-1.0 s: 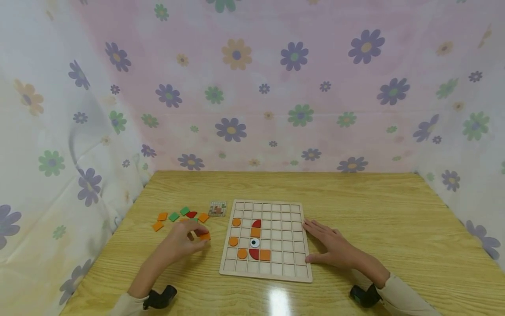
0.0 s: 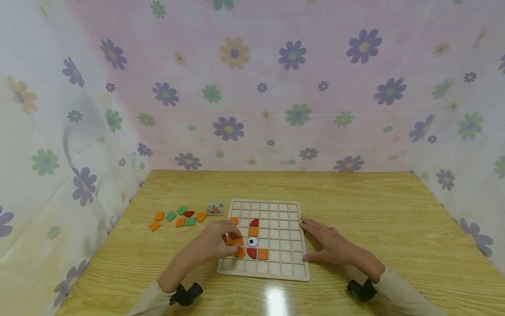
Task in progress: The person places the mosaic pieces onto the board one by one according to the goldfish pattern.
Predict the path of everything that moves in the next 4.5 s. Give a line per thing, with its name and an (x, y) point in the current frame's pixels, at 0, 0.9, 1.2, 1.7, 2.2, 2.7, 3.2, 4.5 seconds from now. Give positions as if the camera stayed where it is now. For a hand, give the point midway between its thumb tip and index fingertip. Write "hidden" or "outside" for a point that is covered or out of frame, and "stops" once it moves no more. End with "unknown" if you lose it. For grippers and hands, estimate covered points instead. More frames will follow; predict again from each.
orange square tile: (236, 241) (264, 250) (271, 253) (275, 256) stops
left hand: (245, 245) (271, 254) (279, 257) (282, 259) (277, 255) (250, 238) (224, 228) (186, 229)

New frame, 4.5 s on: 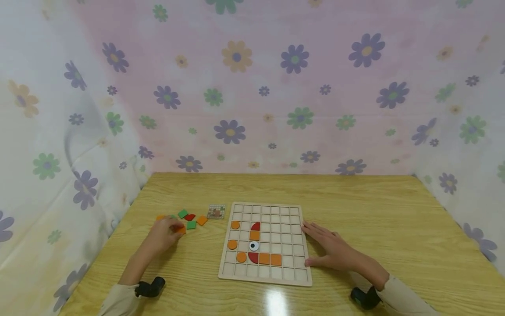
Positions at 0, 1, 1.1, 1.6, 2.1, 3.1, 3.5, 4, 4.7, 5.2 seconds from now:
orange square tile: (181, 230) (186, 227) (189, 226) (208, 226) (225, 229) (256, 234) (263, 240) (265, 247) stops
left hand: (187, 232) (194, 229) (198, 229) (216, 228) (232, 232) (262, 237) (271, 245) (273, 250) (273, 251) (264, 242)

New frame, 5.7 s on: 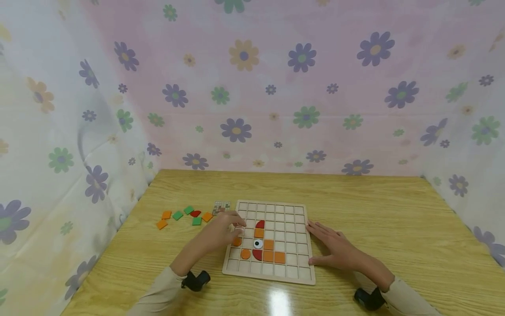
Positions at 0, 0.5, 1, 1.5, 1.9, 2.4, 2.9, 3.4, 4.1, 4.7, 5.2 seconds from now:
orange square tile: (207, 217) (207, 217) (207, 217) (208, 215) (209, 214) (214, 211) (231, 214) (253, 225) (272, 239) (280, 247) (281, 246)
left hand: (248, 231) (229, 221) (218, 218) (217, 219) (216, 218) (225, 212) (240, 216) (262, 229) (282, 244) (290, 250) (291, 252)

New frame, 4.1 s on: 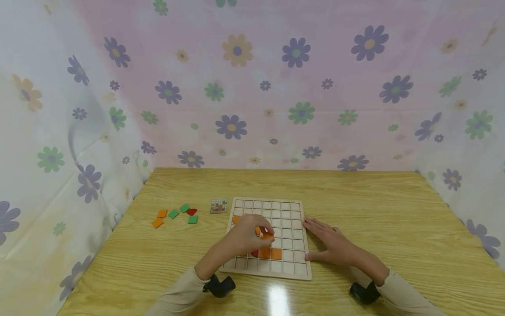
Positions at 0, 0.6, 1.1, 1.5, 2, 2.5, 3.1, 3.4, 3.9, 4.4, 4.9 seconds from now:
orange square tile: (268, 236) (276, 244) stops
left hand: (278, 241) (286, 247) (287, 248) (286, 247) (284, 245) (267, 239) (242, 232) (228, 229) (190, 220) (167, 227) (166, 230)

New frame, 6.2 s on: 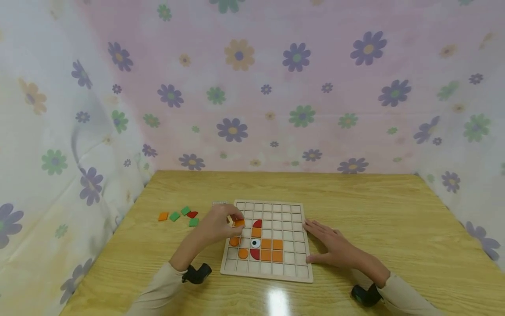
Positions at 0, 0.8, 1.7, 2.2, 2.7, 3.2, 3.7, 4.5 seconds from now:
orange square tile: (239, 223) (267, 232) stops
left hand: (248, 226) (276, 235) (273, 237) (250, 231) (208, 220) (173, 215) (168, 216) (167, 218)

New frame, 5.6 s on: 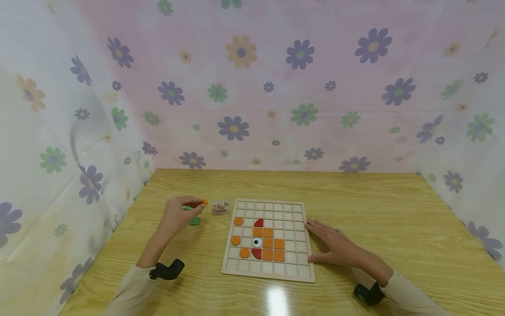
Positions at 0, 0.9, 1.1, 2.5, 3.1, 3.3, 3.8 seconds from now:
orange square tile: (204, 203) (254, 221) (263, 226) (278, 234) stops
left hand: (208, 206) (260, 225) (268, 229) (285, 238) (265, 230) (254, 227) (229, 217)

